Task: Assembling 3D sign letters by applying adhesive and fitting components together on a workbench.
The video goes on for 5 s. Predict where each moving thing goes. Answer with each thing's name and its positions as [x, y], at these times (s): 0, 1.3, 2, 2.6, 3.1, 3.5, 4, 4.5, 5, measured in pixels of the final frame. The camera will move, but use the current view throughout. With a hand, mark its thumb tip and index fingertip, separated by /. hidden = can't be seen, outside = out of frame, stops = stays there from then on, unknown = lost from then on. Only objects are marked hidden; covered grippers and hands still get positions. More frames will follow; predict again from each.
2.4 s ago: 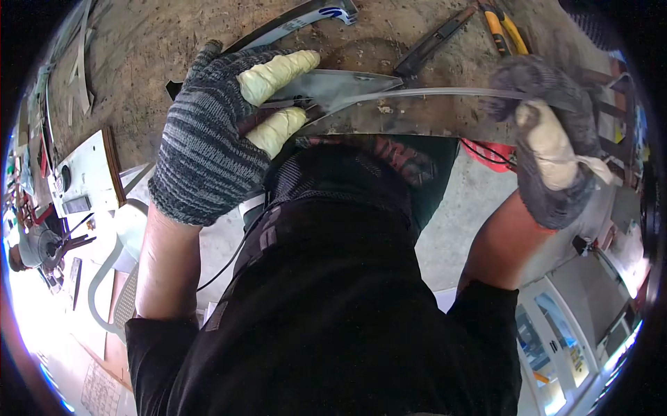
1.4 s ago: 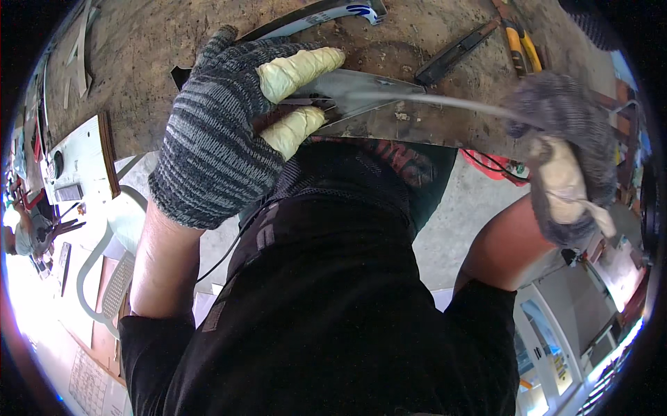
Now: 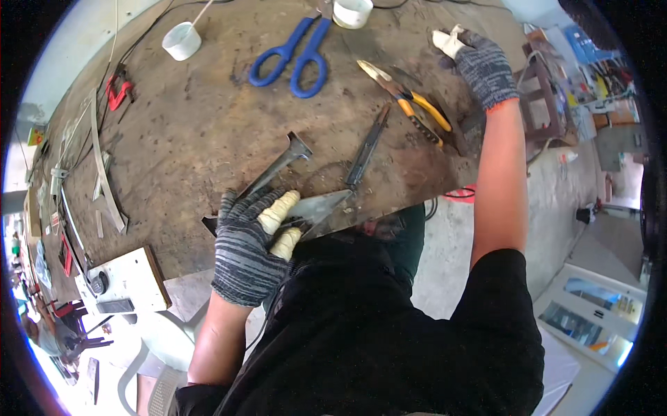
soldering iron with bent rod and black handle: [448, 62] [494, 83] stops
right hand: [434, 45]/[434, 36] [466, 70]/[464, 80] [472, 102]/[475, 104] [477, 112]/[489, 106] [327, 261]/[323, 227] [315, 250]/[309, 219] [321, 255]/[314, 227] [320, 250]/[310, 222] [322, 248]/[312, 221]

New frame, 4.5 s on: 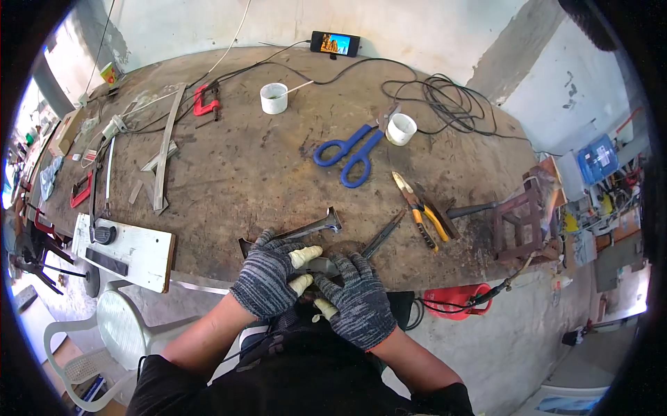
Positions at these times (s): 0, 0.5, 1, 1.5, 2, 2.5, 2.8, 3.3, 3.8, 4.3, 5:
right hand: [320, 300]/[320, 276] [321, 301]/[322, 277] [318, 299]/[317, 274] [320, 299]/[318, 273] [322, 299]/[320, 274] [323, 299]/[321, 276] [324, 299]/[320, 273] [322, 299]/[320, 275] [321, 299]/[320, 277] [387, 267]/[396, 248] [403, 256]/[413, 243]

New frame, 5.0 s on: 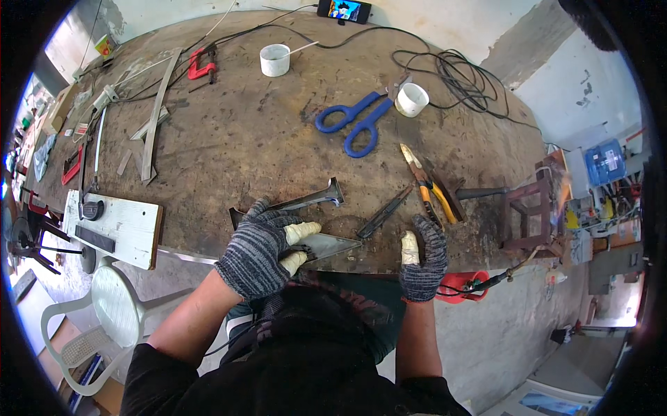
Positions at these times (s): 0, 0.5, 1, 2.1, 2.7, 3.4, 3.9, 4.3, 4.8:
right hand: [408, 236]/[419, 223] [405, 237]/[418, 223] [405, 236]/[417, 222] [406, 235]/[416, 221] [406, 235]/[416, 221] [400, 238]/[414, 223] stops

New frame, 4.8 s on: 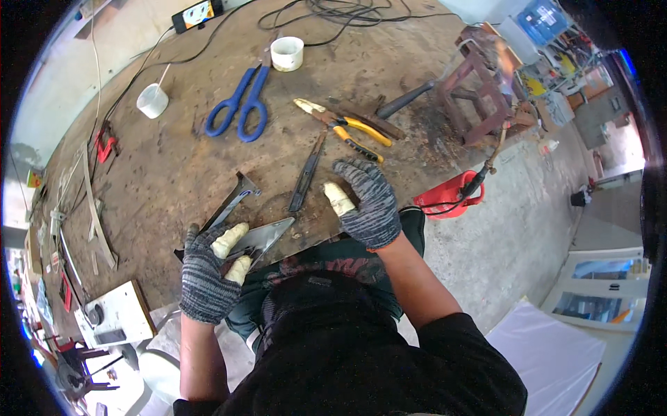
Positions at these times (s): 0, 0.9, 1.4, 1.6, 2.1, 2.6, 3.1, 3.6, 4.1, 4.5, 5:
soldering iron with bent rod and black handle: [426, 87] [426, 87] [425, 84] [432, 86] [427, 86] [420, 42] [170, 101] [177, 94] [366, 146] stops
right hand: [333, 194]/[339, 169] [425, 127]/[426, 115] [412, 82]/[424, 98] [414, 80]/[420, 94] [408, 78]/[409, 84] [399, 55]/[398, 48] [184, 116]/[194, 122] [194, 111]/[203, 119] [400, 167]/[370, 173] [397, 172]/[370, 177] [390, 174]/[373, 173]

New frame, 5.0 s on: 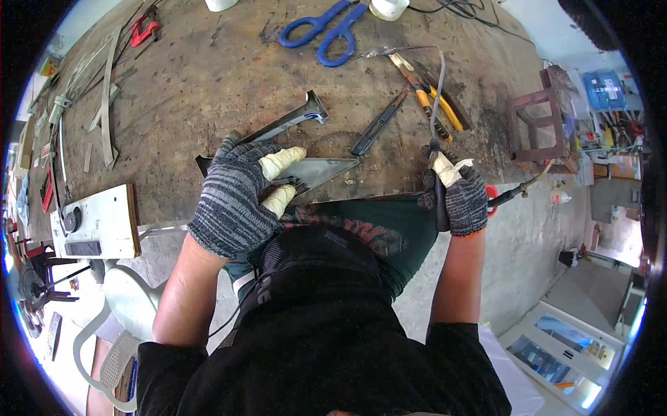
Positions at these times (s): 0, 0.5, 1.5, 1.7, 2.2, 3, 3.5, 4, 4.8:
soldering iron with bent rod and black handle: [434, 122] [435, 122] [451, 130] [477, 156] [445, 134] [431, 155] [427, 155] [430, 156] [435, 155]
right hand: [451, 158]/[432, 150] [448, 160]/[432, 153] [464, 165]/[447, 166] [474, 199]/[464, 196] [488, 169]/[481, 149] [468, 155]/[445, 123] [459, 125]/[449, 110] [454, 115]/[447, 100] [454, 99]/[448, 93]

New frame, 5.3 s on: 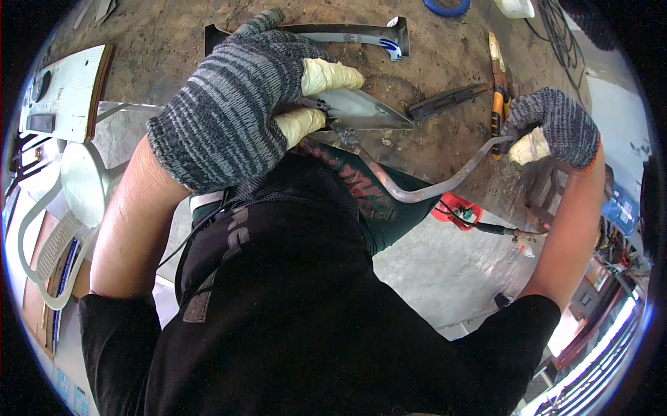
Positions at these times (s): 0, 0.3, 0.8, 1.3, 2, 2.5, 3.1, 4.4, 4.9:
soldering iron with bent rod and black handle: [474, 162] [477, 164] [511, 194] [529, 195] [478, 138] [469, 141] [469, 144] [527, 194] [554, 170]
left hand: [315, 108]/[362, 78] [315, 108]/[364, 78] [312, 108]/[359, 76] [308, 113]/[353, 74] [307, 109]/[349, 69] unknown
right hand: [517, 140]/[515, 129] [519, 160]/[519, 135] [541, 176]/[538, 151] [572, 195]/[550, 159] [548, 169]/[513, 139] [526, 133]/[520, 115] [520, 131]/[519, 117] [523, 218]/[527, 207] [535, 167]/[537, 166]

